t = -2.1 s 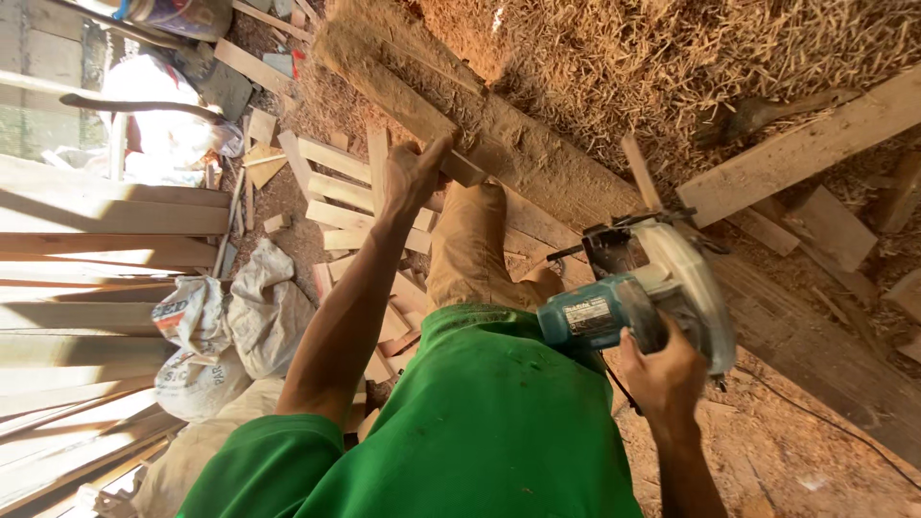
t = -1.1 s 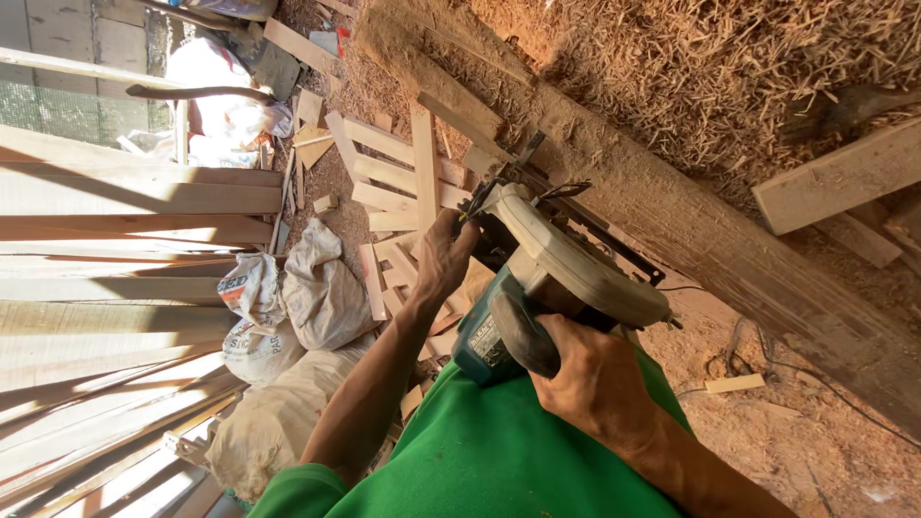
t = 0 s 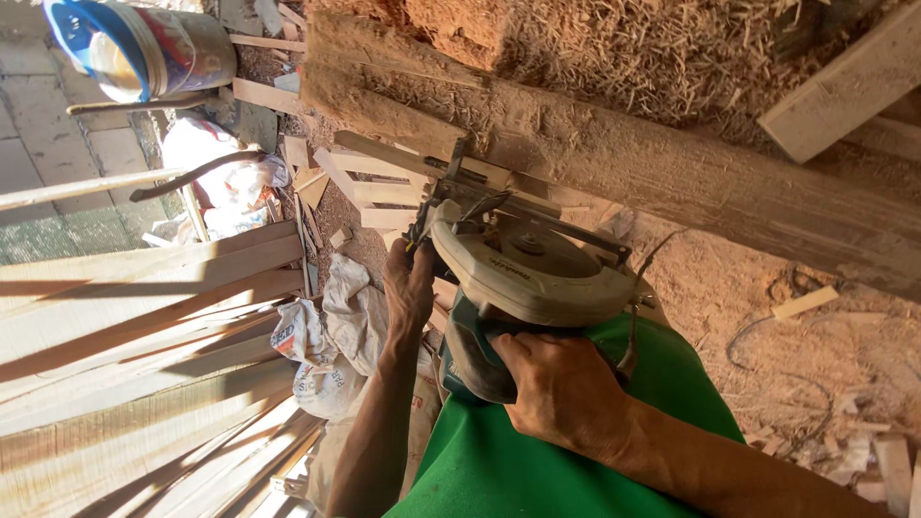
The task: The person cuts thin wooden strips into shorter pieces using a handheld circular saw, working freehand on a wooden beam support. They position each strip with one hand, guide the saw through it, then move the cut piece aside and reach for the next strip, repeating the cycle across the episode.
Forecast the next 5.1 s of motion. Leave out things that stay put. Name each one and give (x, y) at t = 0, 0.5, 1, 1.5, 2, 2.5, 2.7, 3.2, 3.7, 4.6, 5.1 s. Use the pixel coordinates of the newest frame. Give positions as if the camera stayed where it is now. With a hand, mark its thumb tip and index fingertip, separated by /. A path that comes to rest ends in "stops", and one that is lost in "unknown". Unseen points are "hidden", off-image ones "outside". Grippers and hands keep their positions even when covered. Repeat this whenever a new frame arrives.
teal and silver circular saw: (515, 281) (500, 290) (452, 259) (480, 285) (504, 299) (499, 301) (496, 303) (494, 301) (428, 270) outside (845, 449)
pale wooden plank: (486, 173) (486, 173) (486, 173) (486, 173) (486, 173) (486, 173) (486, 173) (486, 173) (486, 173) (528, 265) (556, 296)
left hand: (426, 244)/(429, 254) (410, 258)/(415, 254) (451, 217)/(452, 214) (386, 259)/(396, 262) (412, 253)/(419, 255) (405, 259)/(411, 259) (404, 259)/(411, 260) (404, 257)/(408, 264) (356, 250)/(344, 239) (536, 279)/(526, 244) (546, 322)/(556, 303)
right hand: (515, 399)/(500, 344) (493, 408)/(485, 366) (452, 390)/(463, 377) (481, 425)/(484, 389) (498, 420)/(486, 375) (491, 427)/(483, 381) (491, 427)/(485, 382) (491, 422)/(484, 382) (432, 376)/(433, 360) outside outside/(844, 497)

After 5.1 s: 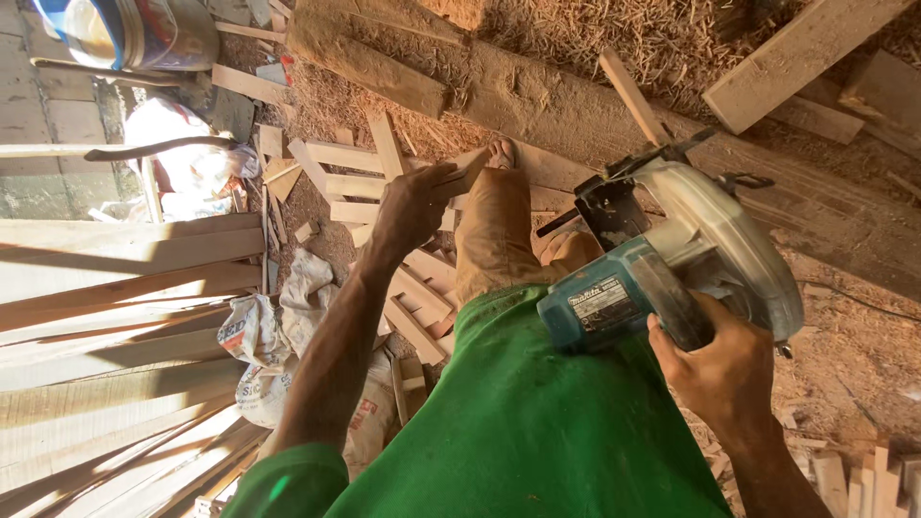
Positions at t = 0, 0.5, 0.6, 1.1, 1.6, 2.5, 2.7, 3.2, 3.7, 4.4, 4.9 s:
teal and silver circular saw: (669, 252) (664, 254) (657, 249) (611, 218) (505, 189) (493, 175) (490, 177) (479, 173) (461, 168) (447, 161) (437, 157)
pale wooden plank: (460, 173) (476, 137) (477, 138) (463, 129) (450, 115) stops
left hand: (448, 191)/(458, 174) (452, 139)/(468, 128) (446, 135)/(465, 122) (446, 130)/(458, 108) (423, 161)/(419, 155) (411, 151)/(411, 159) (410, 153)/(409, 162) (403, 147)/(400, 152) (384, 143)/(383, 148) (371, 133)/(373, 140) (365, 128)/(366, 135)
right hand: (654, 318)/(671, 298) (639, 323)/(651, 294) (634, 323)/(649, 292) (595, 303)/(600, 258) (490, 270)/(486, 216) (475, 263)/(473, 212) (480, 257)/(476, 222) (474, 248)/(467, 214) (451, 235)/(440, 196) (435, 221)/(427, 191) (426, 214)/(416, 182)

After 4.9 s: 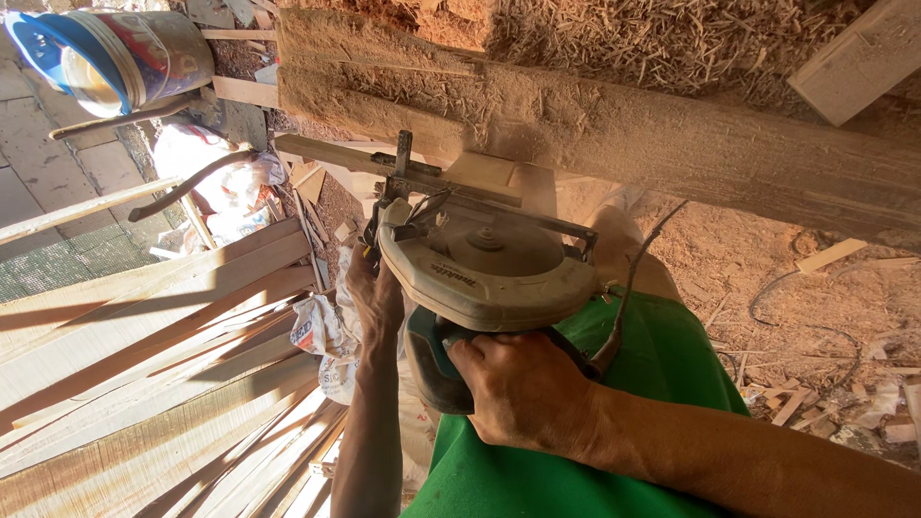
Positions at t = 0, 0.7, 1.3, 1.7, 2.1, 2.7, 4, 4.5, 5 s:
teal and silver circular saw: (478, 281) (429, 267) (358, 332) (690, 369) (875, 411) (814, 397) (826, 379) (562, 317) (533, 309)
pale wooden plank: (481, 171) (481, 171) (481, 171) (481, 171) (466, 170) (483, 240) (458, 186) (463, 203) (463, 203)
left hand: (389, 244)/(391, 240) (349, 239)/(351, 234) (257, 327)/(243, 307) (401, 240)/(436, 217) (425, 179)/(482, 175) (519, 293)/(488, 246) (412, 184)/(476, 160) (419, 273)/(472, 253) (436, 267)/(439, 275)
right hand: (482, 394)/(464, 356) (413, 381)/(414, 350) (432, 465)/(378, 416) (686, 460)/(703, 424) (853, 472)/(883, 449) (808, 459)/(826, 423) (788, 456)/(814, 422) (567, 443)/(559, 393) (526, 439)/(512, 388)

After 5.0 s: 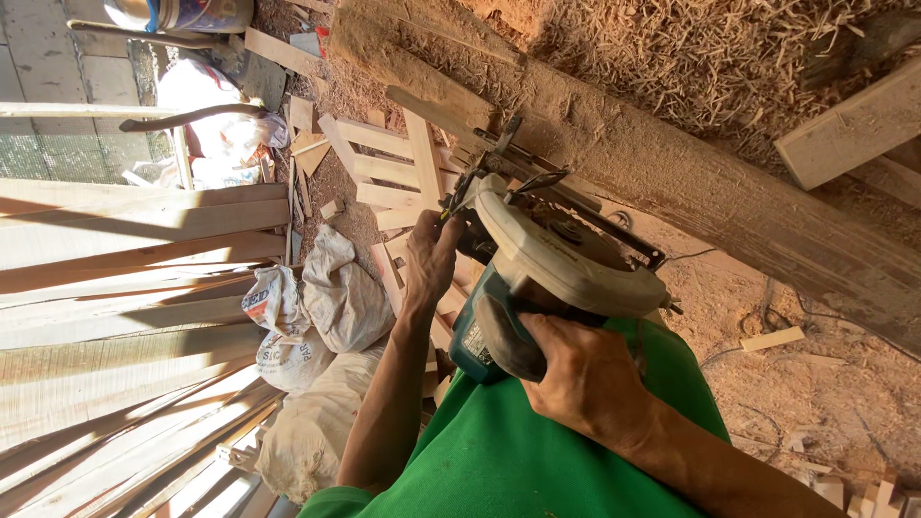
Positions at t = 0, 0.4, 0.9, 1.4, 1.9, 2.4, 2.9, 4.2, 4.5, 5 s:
teal and silver circular saw: (544, 266) (534, 266) (504, 268) (480, 255) (460, 241) (423, 213) (346, 219) (751, 336) (743, 334) (745, 351)
pale wooden plank: (503, 161) (503, 161) (503, 161) (503, 161) (503, 161) (503, 161) (503, 161) (517, 233) (514, 232) (513, 186)
left hand: (456, 220)/(454, 231) (443, 216)/(445, 225) (414, 221)/(422, 228) (391, 212)/(398, 218) (377, 198)/(383, 206) (353, 173)/(361, 175) (248, 195)/(253, 201) (538, 321)/(501, 270) (517, 287)/(515, 262) (495, 196)/(511, 187)
right hand: (520, 368)/(520, 317) (518, 372)/(511, 327) (496, 363)/(495, 342) (468, 350)/(470, 326) (442, 329)/(443, 309) (397, 301)/(403, 281) (363, 346)/(349, 294) (726, 400)/(745, 391) (721, 394)/(738, 381) (705, 405)/(726, 390)

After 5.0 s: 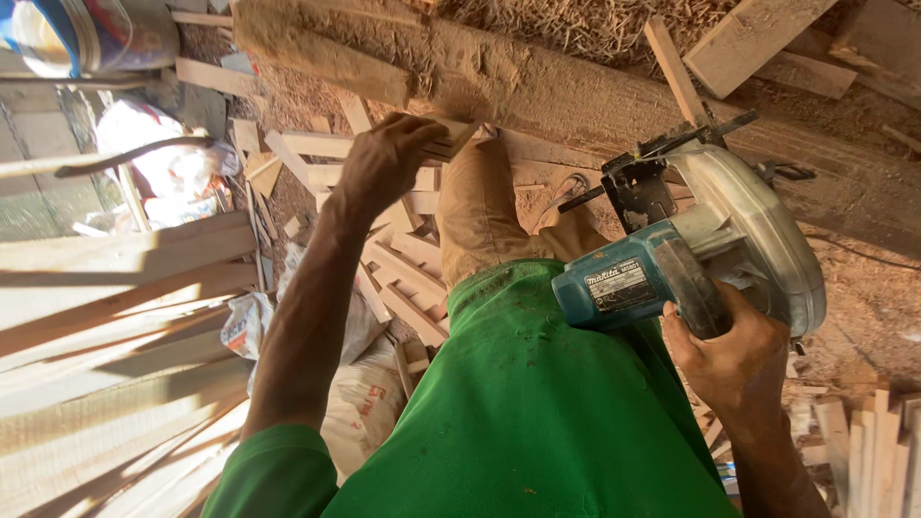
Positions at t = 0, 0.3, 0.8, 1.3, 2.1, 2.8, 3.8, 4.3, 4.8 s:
teal and silver circular saw: (698, 245) (733, 237) (599, 188) (494, 195) (463, 202) (418, 196) (290, 142) (444, 175) (712, 214)
pale wooden plank: (449, 137) (447, 125) (421, 113) (421, 113) (421, 113) (421, 113) (421, 113) (430, 127) (439, 140)
left hand: (430, 146)/(443, 133) (427, 133)/(441, 116) (385, 144)/(351, 94) (404, 167)/(405, 172) (369, 182)/(375, 184) (328, 174)/(338, 174) (264, 169)/(254, 157) (279, 177)/(329, 163) (403, 108)/(433, 100)
right hand: (669, 308)/(688, 289) (695, 305)/(716, 286) (583, 293)/(585, 244) (496, 304)/(484, 238) (465, 296)/(460, 270) (413, 276)/(411, 256) (261, 234)/(270, 211) (454, 310)/(433, 242) (699, 279)/(727, 253)

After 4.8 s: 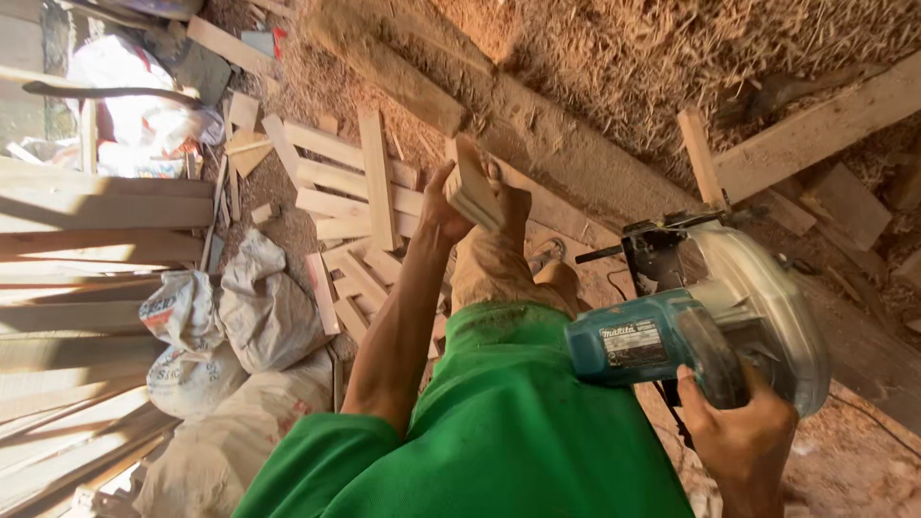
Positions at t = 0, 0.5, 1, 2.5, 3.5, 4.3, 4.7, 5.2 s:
teal and silver circular saw: (705, 317) (673, 321) (677, 336) (594, 268) (512, 258) (475, 265) (467, 259) (458, 254)
pale wooden plank: (472, 187) (331, 179) (265, 189) (471, 160) stops
left hand: (450, 151)/(475, 151) (391, 224)/(326, 185) (268, 223)/(219, 159) (454, 191)/(414, 151) (423, 211)/(423, 216) (391, 221)/(396, 216) (386, 215)/(390, 208) (377, 211)/(380, 208)
right hand: (687, 367)/(710, 351) (666, 369)/(683, 357) (666, 378)/(685, 363) (573, 350)/(580, 312) (486, 356)/(489, 300) (474, 347)/(470, 317) (464, 338)/(460, 311) (454, 337)/(452, 307)

